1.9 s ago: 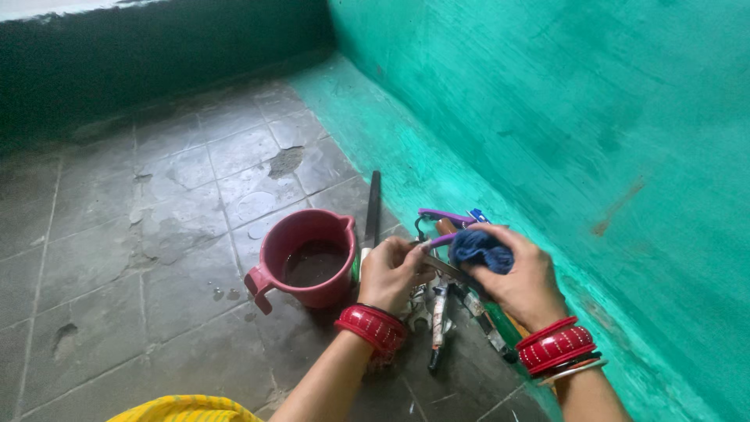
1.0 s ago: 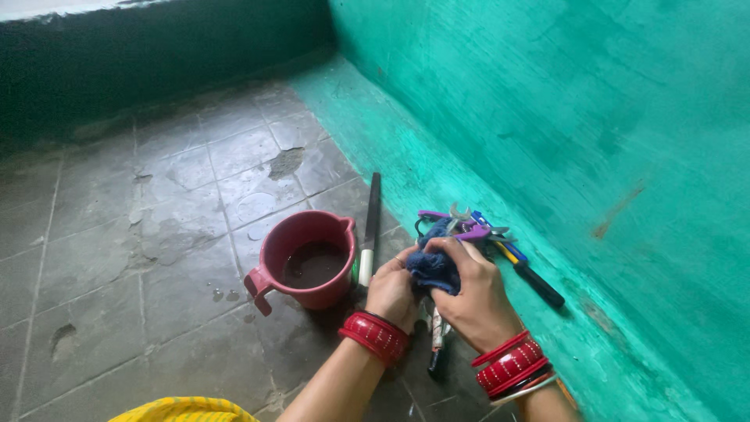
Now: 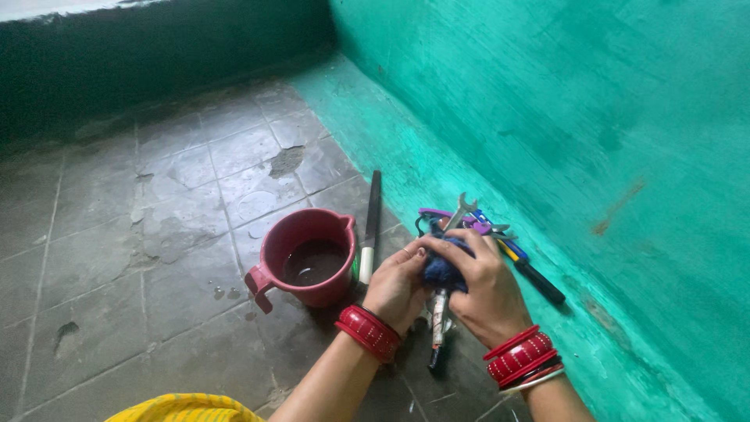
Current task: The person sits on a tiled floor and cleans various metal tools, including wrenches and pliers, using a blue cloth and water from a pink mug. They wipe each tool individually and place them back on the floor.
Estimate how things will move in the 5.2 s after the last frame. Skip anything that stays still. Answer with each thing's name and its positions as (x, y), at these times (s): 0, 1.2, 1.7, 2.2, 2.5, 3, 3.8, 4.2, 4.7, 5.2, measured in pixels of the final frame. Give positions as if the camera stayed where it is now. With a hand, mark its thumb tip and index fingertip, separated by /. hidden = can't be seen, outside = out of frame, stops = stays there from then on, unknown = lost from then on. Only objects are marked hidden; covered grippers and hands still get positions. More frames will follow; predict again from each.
silver open-ended wrench: (446, 232) (465, 245) (461, 252) (448, 240) (454, 252) (452, 251) (450, 250) (458, 253) (464, 245) (474, 278)
blue cloth: (445, 263) (475, 255) (478, 253) (497, 246) (485, 251) (434, 273) (480, 251) (488, 247) (506, 249) (521, 291)
left hand: (422, 250)/(439, 234) (438, 259)/(454, 242) (441, 265)/(456, 246) (428, 258)/(434, 231) (435, 254)/(454, 240) (419, 240)/(434, 236) (424, 249)/(440, 241) (423, 245)/(446, 242) (430, 246)/(448, 235) (447, 295)/(469, 272)
right hand: (456, 282)/(428, 235) (491, 274)/(465, 228) (492, 271)/(469, 225) (488, 258)/(499, 216) (489, 261)/(491, 225) (451, 285)/(427, 245) (478, 270)/(472, 222) (486, 264)/(478, 225) (494, 244)/(506, 222) (495, 267)/(490, 273)

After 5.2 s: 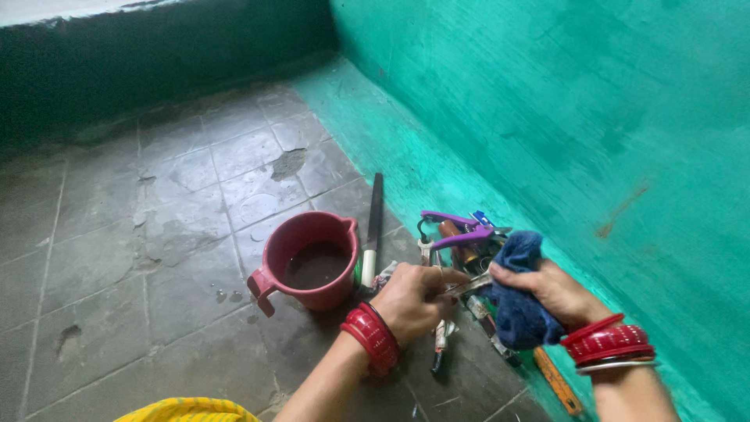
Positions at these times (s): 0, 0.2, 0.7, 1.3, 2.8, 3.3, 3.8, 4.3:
silver open-ended wrench: (475, 282) (461, 311) (471, 258) (460, 264) (465, 260) (461, 257) (444, 246) (446, 243)
blue cloth: (521, 295) (514, 328) (512, 266) (509, 259) (528, 266) (508, 263) (489, 255) (478, 265)
left hand: (448, 300)/(470, 277) (431, 316)/(456, 304) (461, 273)/(464, 257) (447, 275)/(460, 266) (459, 276)/(462, 263) (451, 274)/(451, 259) (439, 261)/(440, 241) (446, 265)/(447, 253)
right hand: (495, 271)/(491, 277) (484, 324)/(481, 308) (512, 230)/(492, 238) (474, 258)/(473, 226) (478, 245)/(495, 243) (490, 224)/(499, 218) (522, 224)/(479, 221) (457, 251)/(444, 247)

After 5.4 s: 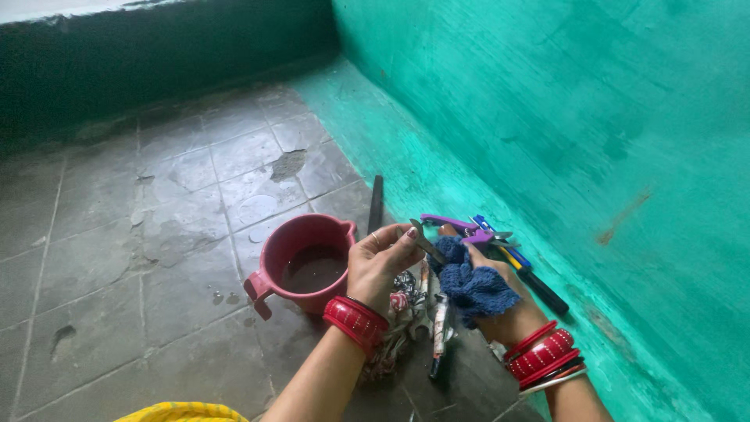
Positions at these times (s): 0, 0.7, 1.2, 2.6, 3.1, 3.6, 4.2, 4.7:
silver open-ended wrench: (434, 250) (470, 242) (468, 247) (444, 239) (357, 193) (287, 219) (287, 231) hidden
blue cloth: (473, 284) (530, 252) (527, 268) (452, 265) (402, 257) (376, 245) (340, 243) (284, 258)
left hand: (410, 233)/(416, 230) (430, 253)/(434, 248) (438, 257)/(445, 253) (427, 257)/(438, 250) (338, 209)/(347, 203) (270, 225)/(278, 218) (268, 242)/(287, 231) (258, 232)/(276, 239)
right hand: (455, 282)/(444, 224) (507, 221)/(508, 215) (494, 238)/(507, 238) (448, 269)/(441, 231) (392, 260)/(387, 234) (322, 276)/(331, 263) (308, 228)/(323, 226) (281, 271)/(273, 245)

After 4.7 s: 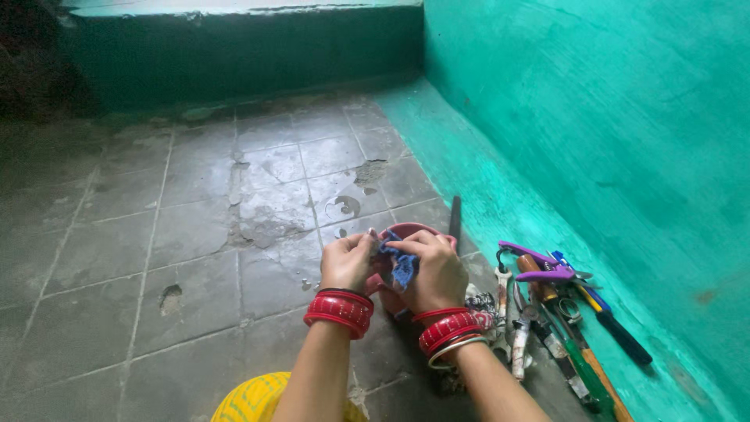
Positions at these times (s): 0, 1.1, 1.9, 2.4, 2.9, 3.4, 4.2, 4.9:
silver open-ended wrench: hidden (403, 236) (422, 232) (409, 227) (410, 226) (399, 224) (382, 226) (374, 224)
blue cloth: (401, 260) (434, 245) (408, 254) (459, 231) (456, 264) (473, 264) (450, 279) (418, 257)
left hand: (371, 231)/(383, 239) (374, 227)/(380, 232) (383, 228)/(395, 228) (365, 224)/(376, 227) (364, 219)/(375, 219) (370, 238)/(361, 216) (353, 229)/(356, 216) (346, 231)/(348, 216)
right hand: (396, 271)/(393, 247) (425, 252)/(428, 225) (402, 240)/(400, 224) (456, 216)/(457, 210) (466, 225)/(458, 214) (482, 219)/(481, 221) (415, 277)/(417, 270) (416, 269)/(425, 250)

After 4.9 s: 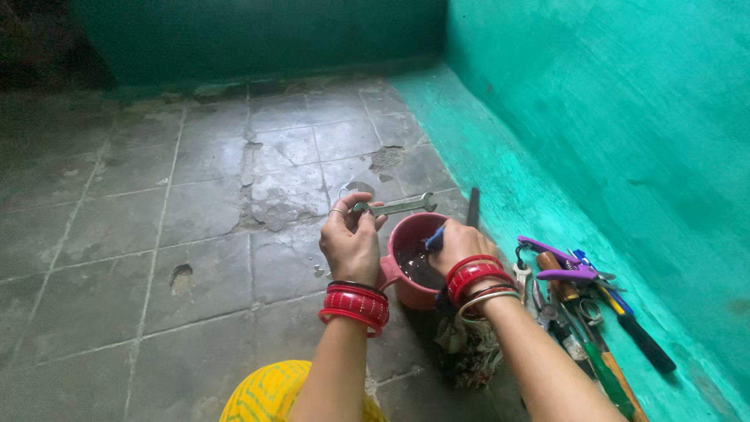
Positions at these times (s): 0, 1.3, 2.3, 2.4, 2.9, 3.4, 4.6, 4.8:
silver open-ended wrench: (395, 206) (430, 216) (434, 221) (428, 223) (417, 201) (381, 206) (438, 232) (441, 233)
blue cloth: (437, 243) (466, 229) (492, 230) (487, 239) (477, 264) (433, 237) (459, 219) (460, 225)
left hand: (366, 212)/(368, 196) (393, 210)/(400, 202) (387, 214)/(387, 207) (384, 209)/(384, 203) (392, 201)/(386, 184) (389, 209)/(388, 194) (425, 243)/(432, 233) (424, 246)/(433, 233)
right hand: (434, 255)/(444, 236) (467, 208)/(467, 202) (477, 218)/(486, 200) (468, 224)/(473, 217) (465, 203)/(454, 214) (419, 245)/(441, 233) (455, 210)/(463, 203) (456, 215)/(465, 206)

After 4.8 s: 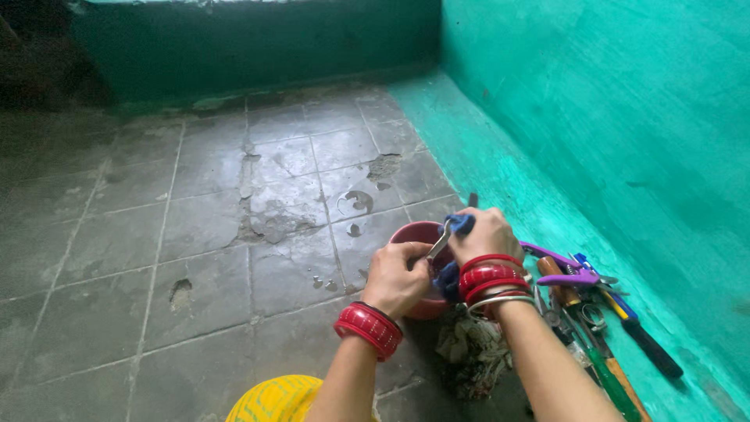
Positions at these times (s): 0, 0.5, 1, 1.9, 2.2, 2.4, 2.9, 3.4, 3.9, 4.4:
silver open-ended wrench: (438, 244) (419, 237) (436, 244) (440, 236) (443, 233) (438, 230) (412, 230) (416, 236) (407, 232) (397, 229)
blue cloth: (457, 234) (426, 233) (478, 250) (457, 247) (463, 249) (463, 247) (461, 248) (446, 255) (412, 228) (434, 242)
left hand: (422, 257)/(430, 244) (410, 248)/(416, 234) (419, 256)/(429, 244) (435, 243)/(444, 239) (427, 248)/(436, 233) (423, 245)/(432, 230) (410, 234)/(418, 216) (407, 237)/(423, 238) (396, 215)/(396, 211) (358, 210)/(365, 209)
right hand: (453, 225)/(461, 215) (433, 226)/(426, 214) (452, 209)/(456, 225) (475, 203)/(463, 216) (466, 198)/(467, 209) (465, 190)/(455, 204) (475, 198)/(462, 204) (425, 228)/(426, 227) (413, 237)/(420, 222) (452, 252)/(444, 228)

